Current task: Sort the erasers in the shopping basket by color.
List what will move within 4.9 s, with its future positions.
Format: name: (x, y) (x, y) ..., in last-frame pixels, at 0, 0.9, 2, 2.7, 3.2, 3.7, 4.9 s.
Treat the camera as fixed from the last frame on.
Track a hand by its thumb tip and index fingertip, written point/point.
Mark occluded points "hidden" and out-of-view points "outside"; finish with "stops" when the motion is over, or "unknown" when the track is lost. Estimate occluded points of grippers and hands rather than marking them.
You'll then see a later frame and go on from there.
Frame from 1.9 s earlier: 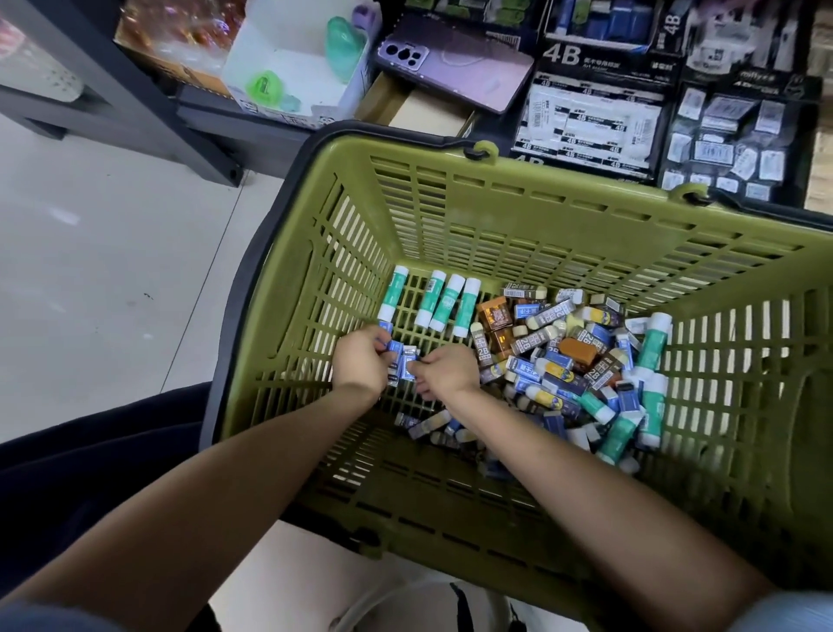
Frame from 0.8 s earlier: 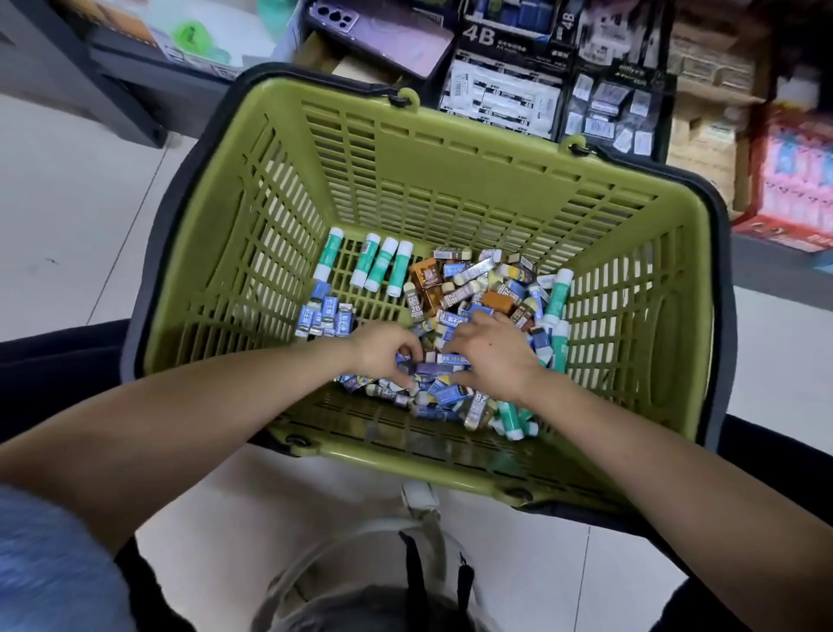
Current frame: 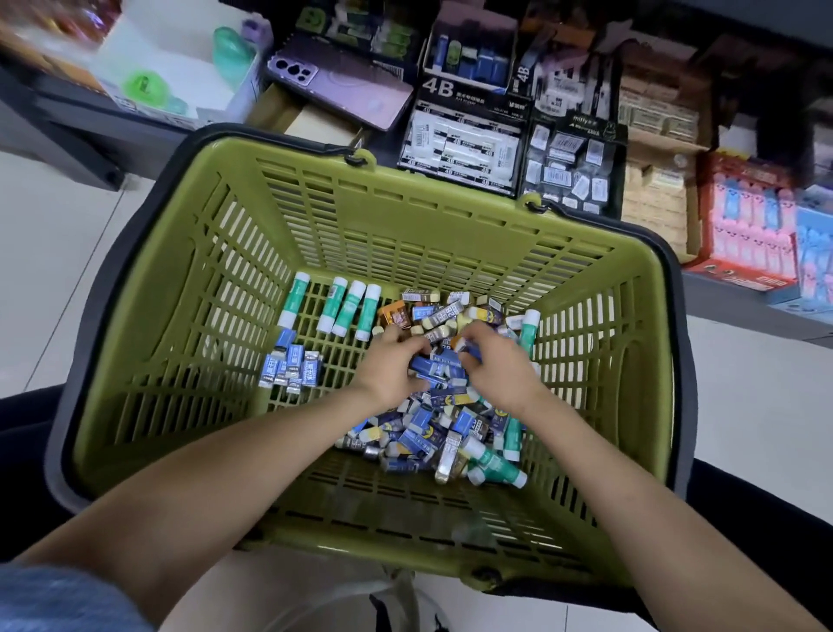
blue eraser with white tip: (471, 349) (471, 337) (262, 346) (281, 365) stops
pair of blue erasers: hidden (417, 373) (246, 273) (258, 303) (251, 289) (206, 233) (218, 241)
left hand: (427, 379)/(426, 344) (422, 379)/(416, 363) (235, 266)/(247, 279) (254, 298)/(258, 319) (245, 285)/(259, 297) (193, 231)/(221, 239) (210, 239)/(227, 245)
right hand: (464, 351)/(462, 336) (467, 349)/(465, 353) (306, 355)/(313, 365) (335, 356)/(341, 373) (282, 332)/(296, 336) (273, 339)/(285, 334) (305, 364)/(314, 342)

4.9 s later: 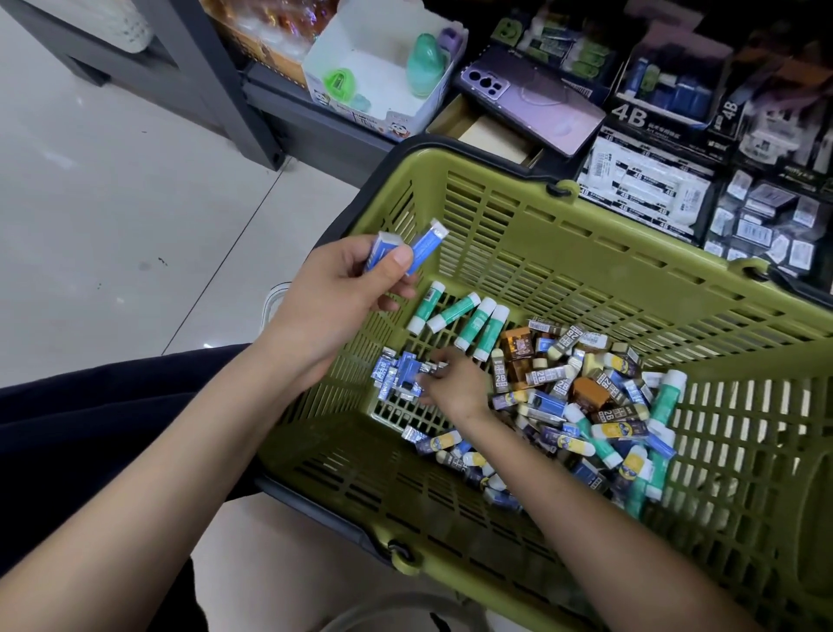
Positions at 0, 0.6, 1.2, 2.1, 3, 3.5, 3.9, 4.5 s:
pair of blue erasers: (405, 249) (445, 337) (444, 336) (441, 373) (438, 378) (438, 378) hidden hidden
bunch of purple and yellow erasers: hidden hidden hidden hidden hidden (550, 383) (533, 360) (455, 323)
left hand: (407, 250)/(419, 257) (442, 336)/(446, 346) (449, 347)/(444, 332) (449, 368)/(462, 348) (493, 440)/(492, 422) (522, 404)/(518, 386) (541, 366)/(549, 357) (485, 321)/(486, 316)
right hand: (421, 371)/(431, 351) (468, 337)/(458, 337) (471, 320)/(449, 332) (480, 436)/(478, 408) (626, 445)/(609, 436) (583, 390)/(583, 375) (539, 367)/(544, 347) (481, 401)/(473, 376)

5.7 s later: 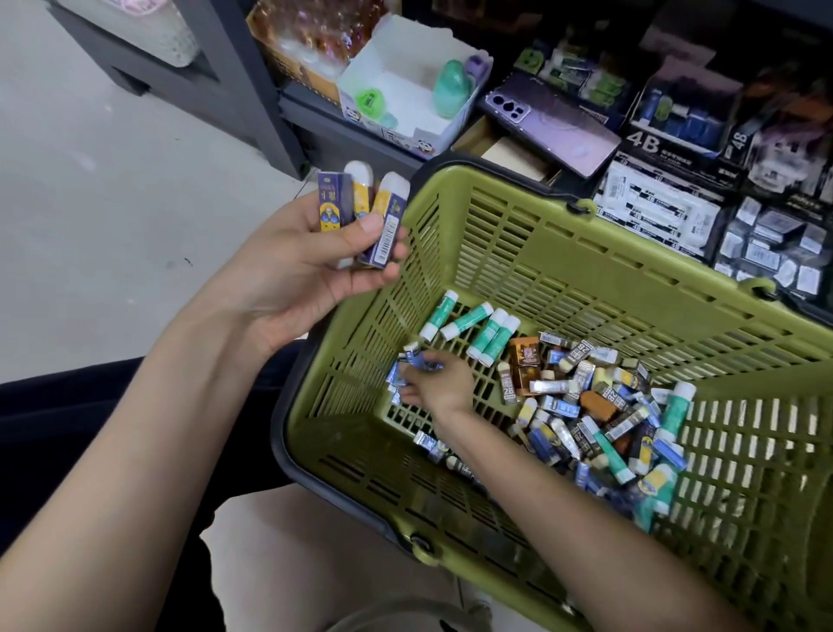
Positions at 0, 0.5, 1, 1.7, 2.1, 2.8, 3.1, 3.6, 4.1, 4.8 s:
bunch of purple and yellow erasers: (362, 211) (376, 221) (393, 237) (439, 315) (438, 320) (416, 281) (429, 303) (421, 296) (435, 316) (417, 261)
blue eraser with white tip: (422, 362) (433, 376) (447, 384) (452, 387) (452, 387) (452, 387) (452, 387) (452, 387) (452, 387) hidden
blue eraser with white tip: (428, 443) (428, 443) (428, 443) (428, 443) (428, 443) (428, 443) (428, 443) (428, 443) (427, 442) (440, 380)
left hand: (384, 223)/(393, 217) (398, 232)/(406, 225) (416, 252)/(421, 239) (458, 334)/(463, 322) (454, 338)/(460, 327) (435, 302)/(441, 282) (446, 325)/(451, 307) (439, 316)/(447, 299) (455, 337)/(458, 321) (439, 283)/(434, 269)
right hand: (404, 367)/(416, 357) (428, 369)/(436, 392) (443, 381)/(452, 387) (470, 441)/(471, 431) (470, 426)/(477, 425) (457, 397)/(467, 401) (483, 425)/(484, 426) (442, 437)/(431, 417) (428, 436)/(422, 411) (441, 373)/(446, 367)

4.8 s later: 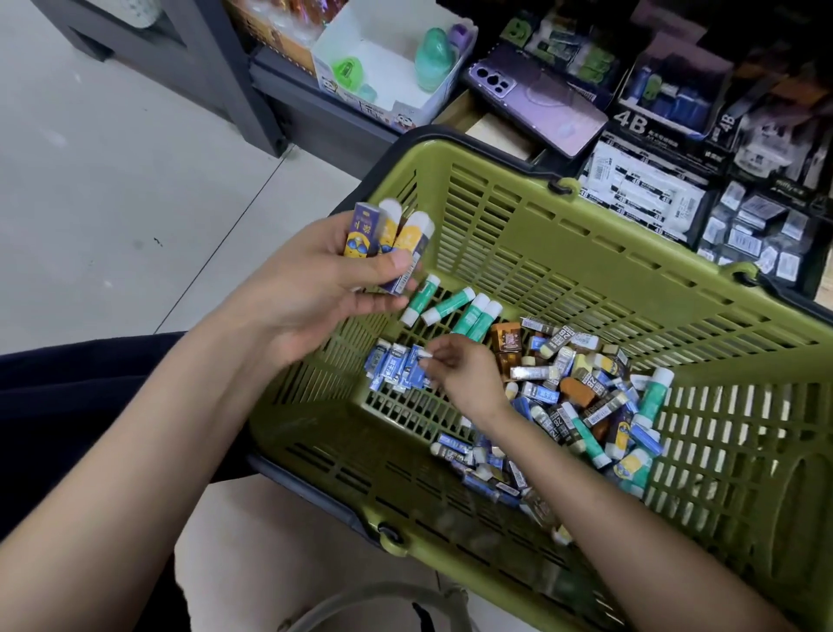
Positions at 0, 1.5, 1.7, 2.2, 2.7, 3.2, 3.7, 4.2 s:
bunch of purple and yellow erasers: (388, 240) (412, 333) (417, 336) (428, 321) (457, 318) (441, 325) (456, 321) (451, 323)
blue eraser with white tip: (419, 366) (439, 378) (439, 378) (439, 378) hidden hidden hidden hidden
left hand: (411, 264)/(407, 249) (428, 349)/(426, 350) (436, 351)/(432, 353) (450, 333)/(448, 330) (476, 332)/(478, 326) (462, 331)/(468, 328) stops
right hand: (420, 360)/(425, 353) (473, 416)/(466, 392) (511, 403)/(513, 394) (476, 392)/(487, 370) (578, 371)/(601, 346) (451, 454)/(449, 407) (445, 464)/(440, 456) (476, 482)/(480, 481)

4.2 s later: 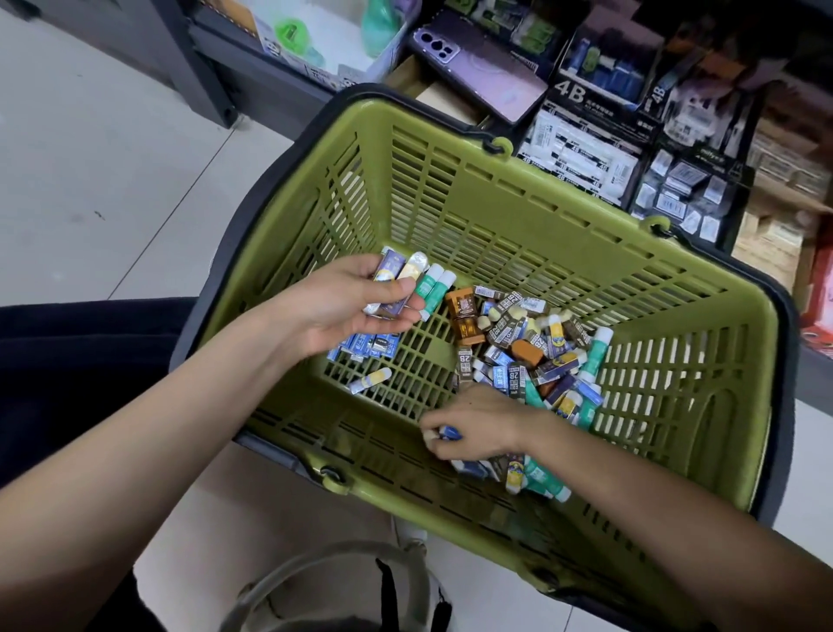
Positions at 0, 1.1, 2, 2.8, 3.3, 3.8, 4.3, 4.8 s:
bunch of purple and yellow erasers: (396, 280) (380, 298) (398, 341) (385, 394) (395, 399) stops
blue eraser with white tip: hidden hidden hidden hidden hidden hidden (449, 399) (494, 347)
purple and yellow eraser: hidden hidden hidden hidden hidden hidden (471, 392) (506, 365)
left hand: (412, 286)/(417, 283) (396, 296)/(402, 302) (400, 335)/(401, 309) (312, 256)/(322, 211) (313, 257)/(324, 218) (379, 294)/(392, 276) (400, 308)/(415, 299) (490, 343)/(491, 331)
right hand: (428, 437)/(433, 438) (442, 338)/(439, 342) (414, 325)/(407, 320) (401, 400)/(374, 367) (406, 401)/(374, 376) (419, 423)/(432, 396) (455, 400)/(457, 392) (504, 355)/(510, 346)

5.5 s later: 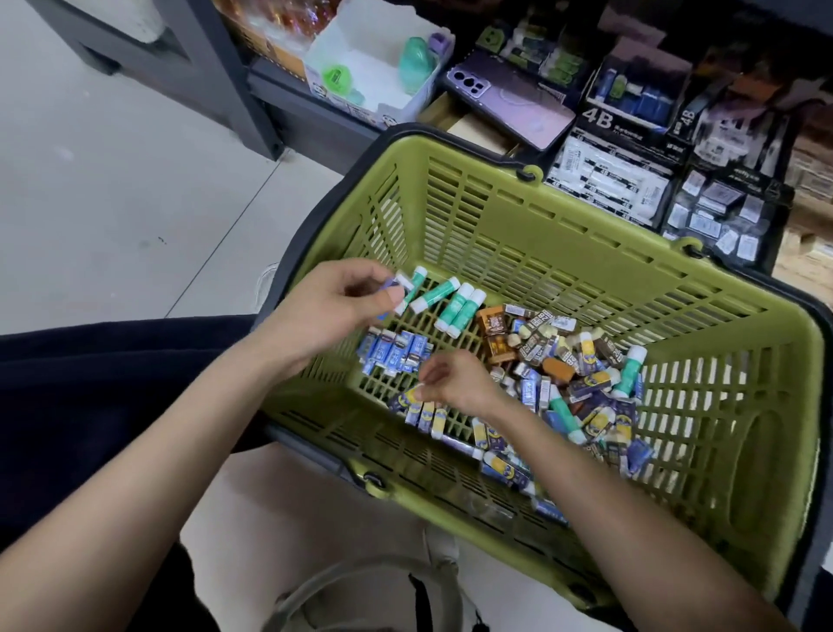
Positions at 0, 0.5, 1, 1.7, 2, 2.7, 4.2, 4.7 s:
blue eraser with white tip: (394, 288) (386, 283) (408, 319) (401, 313) (400, 312) (396, 326) (421, 309) (353, 334)
purple and yellow eraser: hidden hidden (489, 420) (452, 416) stops
dark purple eraser with white tip: (461, 447) (461, 447) (461, 447) (461, 447) (452, 443) (449, 451) (432, 415) (432, 415)
left hand: (404, 290)/(405, 295) (409, 297)/(412, 293) (417, 320)/(416, 309) (411, 307)/(410, 298) (413, 306)/(412, 293) (414, 308)/(413, 296) (385, 260)/(394, 221) (342, 255)/(347, 206)
right hand: (416, 397)/(420, 384) (430, 385)/(426, 369) (486, 430)/(469, 392) (454, 396)/(451, 388) (455, 439)/(457, 422) (460, 457)/(455, 445) (431, 308)/(429, 303) (365, 323)/(366, 325)

